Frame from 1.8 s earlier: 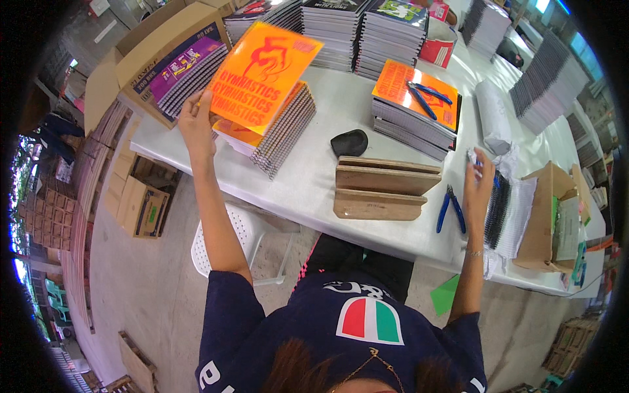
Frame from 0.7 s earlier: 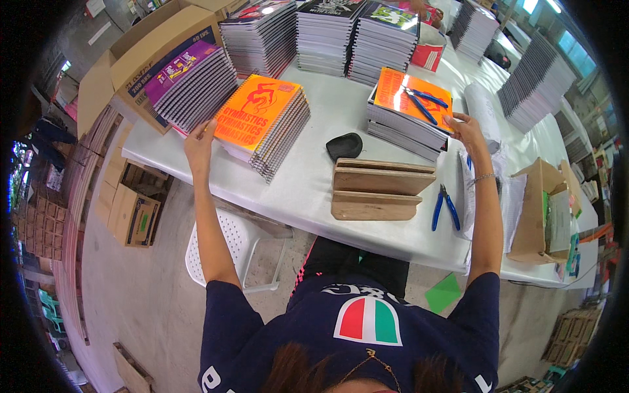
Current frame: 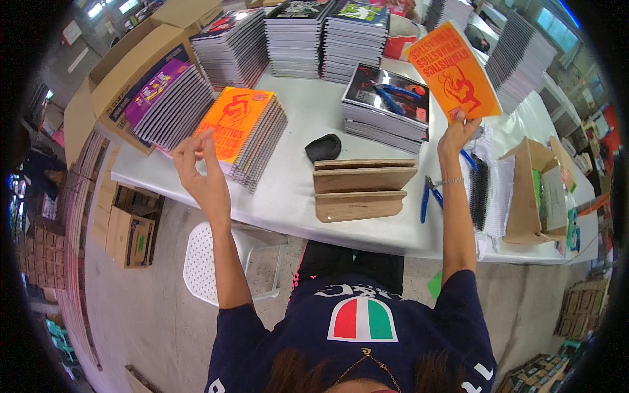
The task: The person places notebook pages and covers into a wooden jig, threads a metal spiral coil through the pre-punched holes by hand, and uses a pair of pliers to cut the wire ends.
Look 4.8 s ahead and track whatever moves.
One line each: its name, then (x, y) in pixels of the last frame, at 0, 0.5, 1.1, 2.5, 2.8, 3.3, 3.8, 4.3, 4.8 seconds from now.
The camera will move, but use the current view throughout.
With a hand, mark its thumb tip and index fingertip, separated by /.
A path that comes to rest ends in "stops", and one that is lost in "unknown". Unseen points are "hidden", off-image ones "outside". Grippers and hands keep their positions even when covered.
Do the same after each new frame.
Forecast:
orange gymnastics notebook: (453, 74) (439, 150) (327, 176) (330, 165) (324, 166) (324, 169) (320, 167) (310, 165) (333, 164)
black rubber pad: (323, 148) (323, 148) (323, 148) (323, 148) (323, 148) (323, 148) (323, 148) (319, 147) (406, 173)
metal spiral coil: hidden hidden hidden hidden (430, 208) (404, 190) (418, 217) (408, 208) (414, 203)
slotted wooden jig: (362, 189) (362, 189) (362, 189) (362, 189) (362, 189) (362, 189) (322, 189) (310, 192) (327, 188)
left hand: (208, 141)/(207, 132) (300, 168)/(298, 157) (297, 178)/(287, 156) (390, 194)/(380, 162) (387, 185)/(374, 172) (382, 190)/(375, 179) (381, 200)/(380, 185) (386, 203)/(386, 186) (362, 188)/(353, 170)
right hand: (457, 108)/(466, 103) (447, 171)/(456, 158) (476, 194)/(486, 185) (510, 189)/(533, 181) (439, 177)/(442, 159) (398, 194)/(394, 182) (394, 173)/(386, 183) (332, 160)/(328, 145) (451, 164)/(423, 176)

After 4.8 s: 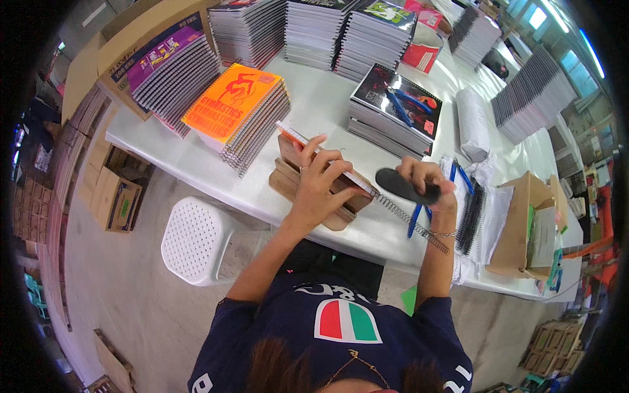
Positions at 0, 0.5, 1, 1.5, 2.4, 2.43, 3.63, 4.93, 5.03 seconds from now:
orange gymnastics notebook: (328, 162) (331, 156) (332, 152) (329, 151) (333, 150) (331, 151) (330, 155) stops
black rubber pad: (403, 186) (385, 167) (388, 163) (369, 164) (379, 141) (385, 138) (348, 145) (342, 128) (341, 115)
metal spiral coil: (405, 217) (390, 221) (390, 211) (379, 194) (385, 182) (383, 182) (366, 174) (355, 168) (354, 172)
left hand: (354, 191)/(348, 172) (349, 182)/(345, 163) (350, 178)/(347, 152) (350, 176)/(334, 132) (335, 153)/(311, 120) (334, 153)/(310, 120) (317, 147)/(301, 119) (309, 141)/(296, 115) (308, 140)/(296, 115)
right hand: (451, 186)/(419, 191) (392, 155)/(399, 169) (387, 147)/(401, 156) (366, 149)/(380, 160) (386, 120)/(378, 144) (380, 122)/(376, 147) (352, 113)/(360, 130) (338, 106)/(343, 106) (336, 106)/(337, 101)

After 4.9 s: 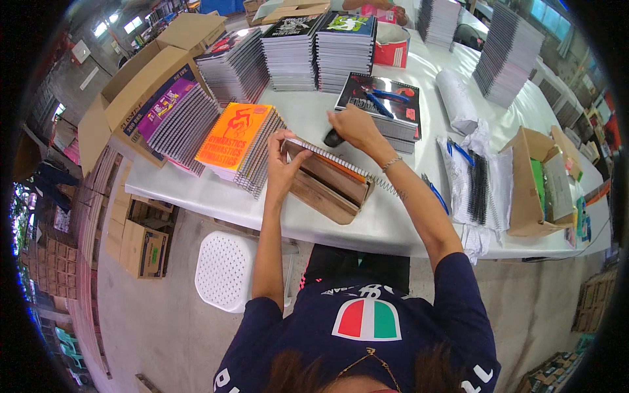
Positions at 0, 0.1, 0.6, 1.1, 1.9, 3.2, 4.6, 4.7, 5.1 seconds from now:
orange gymnastics notebook: (327, 162) (326, 163) (327, 159) (323, 158) (328, 156) (354, 153) stops
blue-handled pliers: (433, 192) (433, 192) (433, 192) (433, 192) (433, 192) (433, 192) (316, 183) (315, 183) (323, 191)
black rubber pad: (335, 137) (330, 125) (322, 135) (313, 133) (323, 111) (335, 150) stops
metal spiral coil: (356, 169) (355, 172) (345, 165) (336, 161) (336, 151) (363, 151) stops
slotted wooden jig: (327, 187) (327, 187) (327, 187) (327, 187) (327, 187) (357, 186) (347, 176) stops
left hand: (308, 154)/(292, 134) (307, 153)/(291, 134) (297, 142)/(287, 125) (292, 143)/(283, 124) (294, 138)/(287, 117) (322, 160)/(308, 146) (314, 166)/(320, 152) stops
right hand: (326, 118)/(331, 117) (324, 118)/(324, 113) (322, 109)/(333, 125) (309, 110)/(325, 125) (324, 98)/(321, 110) (406, 165)/(409, 153) (316, 190)/(322, 170) (315, 190)/(322, 170) (328, 178)/(323, 177)

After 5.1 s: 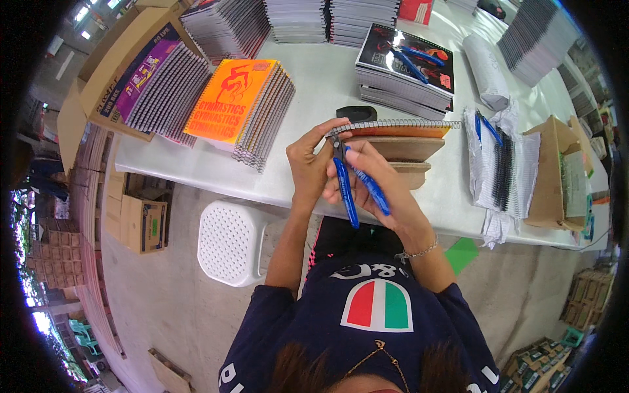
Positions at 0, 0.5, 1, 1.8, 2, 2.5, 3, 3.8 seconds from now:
orange gymnastics notebook: (389, 130) (354, 112) (238, 101) (233, 98) (232, 99) stops
black notebook with red artwork: (407, 59) (407, 59) (407, 59) (407, 59) (407, 59) (409, 49) (469, 14) (471, 122)
blue-handled pliers: (351, 177) (450, 178) (447, 179) (452, 183) stops
metal spiral coil: (394, 124) (357, 97) (262, 102) (256, 100) stops
left hand: (334, 136)/(340, 117) (285, 89)/(290, 80) (259, 40)/(262, 36) (221, 91)/(224, 74) (216, 90)/(219, 75) (218, 82)/(211, 59) (281, 109)/(267, 63) (308, 159)/(293, 124)
right hand: (356, 157)/(348, 154) (445, 178)/(452, 165) (443, 177)/(448, 164) (454, 58)/(453, 51) (439, 44)/(440, 36) (434, 38)/(435, 31) (500, 39)/(507, 31) (511, 129)/(516, 119)

